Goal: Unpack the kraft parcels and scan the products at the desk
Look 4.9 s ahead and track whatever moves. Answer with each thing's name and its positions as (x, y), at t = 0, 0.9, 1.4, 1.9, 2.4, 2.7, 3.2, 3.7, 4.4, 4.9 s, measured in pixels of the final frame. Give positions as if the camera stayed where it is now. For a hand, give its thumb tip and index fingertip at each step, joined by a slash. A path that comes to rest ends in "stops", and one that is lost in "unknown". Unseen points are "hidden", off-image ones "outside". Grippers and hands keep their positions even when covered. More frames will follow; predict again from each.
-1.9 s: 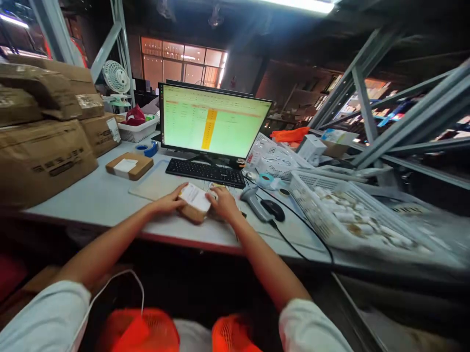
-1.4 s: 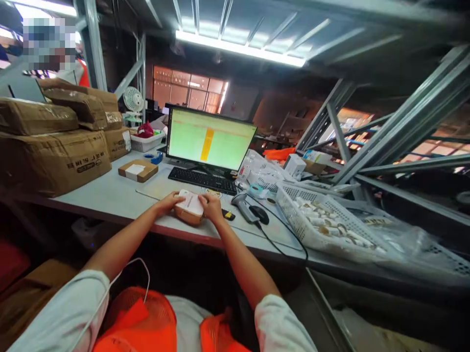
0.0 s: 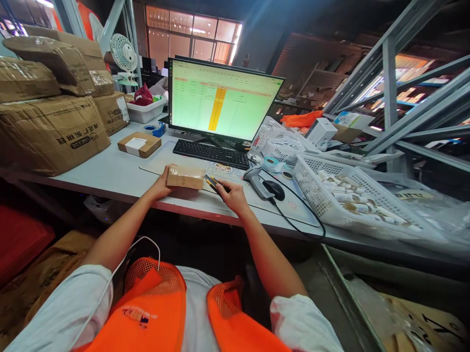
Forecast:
black and yellow utility knife: (215, 184) (212, 178) (201, 177) (213, 175) (181, 177) (197, 179) (218, 182) (234, 184) (243, 192) (243, 192)
left hand: (181, 187)/(176, 167) (180, 183)/(189, 164) (181, 181)/(188, 163) (181, 178)/(175, 160) (183, 190)/(178, 172) (182, 191)/(177, 173) (183, 191)/(179, 173) (184, 190)/(178, 170) (182, 186)/(182, 181) (182, 188)/(182, 184)
right hand: (217, 185)/(213, 182) (211, 185)/(209, 170) (206, 189)/(204, 169) (214, 181)/(206, 167) (195, 181)/(181, 171) (187, 180)/(178, 174) (197, 181)/(187, 177) (242, 190)/(235, 180) (184, 176)/(186, 170) (183, 176)/(186, 172)

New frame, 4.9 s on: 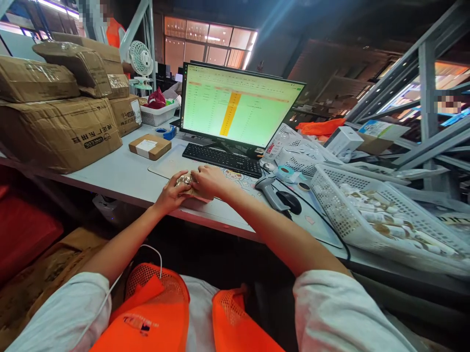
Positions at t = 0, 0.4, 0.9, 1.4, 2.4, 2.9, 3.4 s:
small kraft parcel with pink label: (195, 189) (197, 191) (198, 189) (204, 188) (200, 191) (198, 193) (194, 208)
left hand: (190, 194)/(190, 189) (188, 195)/(190, 190) (191, 192)/(192, 186) (199, 191)/(204, 179) (199, 183)/(196, 182) (198, 181)/(197, 175) (181, 217)/(187, 213)
right hand: (192, 181)/(195, 177) (187, 178)/(188, 173) (190, 169)/(191, 168) (195, 166)/(200, 176) (195, 167)/(198, 175) (203, 166)/(205, 177) (196, 183)/(204, 195)

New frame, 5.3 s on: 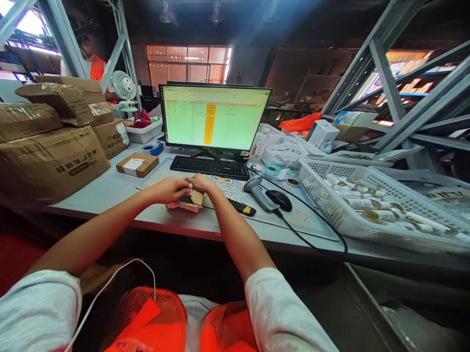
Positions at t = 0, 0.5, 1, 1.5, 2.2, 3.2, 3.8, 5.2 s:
left hand: (190, 192)/(188, 198) (185, 193)/(191, 194) (177, 205)/(177, 191) (180, 205)/(179, 193) (183, 205)/(181, 186) (181, 188)/(179, 181) (176, 190)/(180, 187) (176, 190)/(179, 187)

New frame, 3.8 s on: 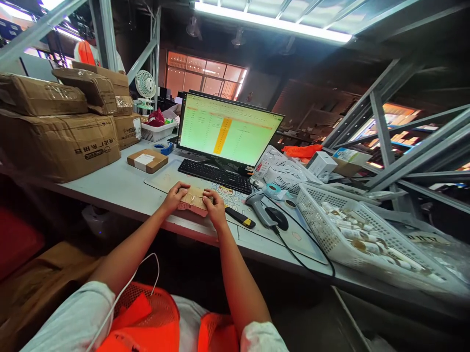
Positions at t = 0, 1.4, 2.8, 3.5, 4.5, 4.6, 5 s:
small kraft parcel with pink label: (194, 202) (194, 202) (162, 185) (185, 196) (191, 214) stops
blue tape dispenser: (164, 149) (164, 149) (163, 146) (183, 138) (201, 194) (200, 194) (198, 196)
left hand: (186, 190)/(189, 189) (186, 190)/(188, 189) (150, 198)/(143, 180) (176, 198)/(177, 180) (180, 177)/(182, 188) (181, 179)/(181, 189) (180, 189)/(175, 194)
right hand: (204, 197)/(203, 197) (204, 198)/(203, 197) (161, 146)/(167, 147) (192, 141)/(191, 123) (212, 198)/(199, 182) (211, 198)/(199, 182) (209, 200)/(196, 186)

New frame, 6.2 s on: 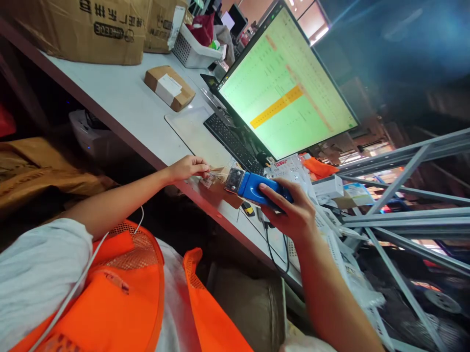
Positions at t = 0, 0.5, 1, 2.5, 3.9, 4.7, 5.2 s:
small kraft parcel with pink label: (216, 186) (216, 186) (214, 184) (224, 205) (220, 192) (224, 184) (217, 185)
blue tape dispenser: (257, 192) (251, 200) (248, 200) (307, 244) (307, 189) (272, 164) (261, 156)
left hand: (211, 169)/(208, 172) (208, 177)/(207, 182) (210, 177)/(208, 178) (209, 215)/(225, 206) (189, 191)/(202, 180) (181, 178)/(213, 183) (184, 177)/(201, 175)
right hand: (263, 199)/(261, 183) (257, 210)/(254, 196) (253, 211)/(251, 196) (314, 259)/(327, 242) (321, 195)/(303, 161) (275, 165)/(273, 135) (264, 158)/(262, 128)

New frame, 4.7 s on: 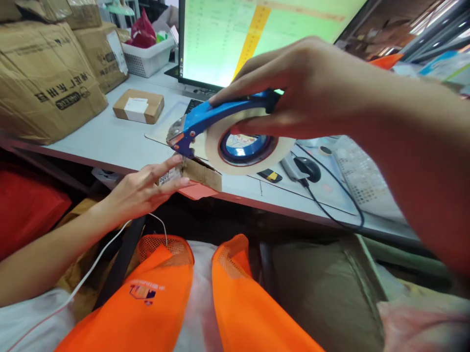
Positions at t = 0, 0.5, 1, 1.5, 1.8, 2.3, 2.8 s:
small kraft parcel with pink label: (192, 178) (198, 179) (208, 191) (191, 195) (185, 228) (184, 247) (182, 251)
blue tape dispenser: (231, 132) (215, 131) (222, 138) (232, 153) (225, 190) (232, 226) (227, 234)
left hand: (167, 188)/(187, 180) (173, 185)/(185, 175) (190, 191)/(197, 174) (176, 200)/(199, 189) (176, 237)/(197, 226) (168, 262)/(200, 260) (170, 263)/(195, 263)
right hand: (235, 131)/(212, 103) (218, 131)/(196, 105) (221, 140)/(206, 119) (243, 158)/(226, 136) (242, 193)/(222, 177) (251, 228)/(230, 214) (243, 239)/(226, 224)

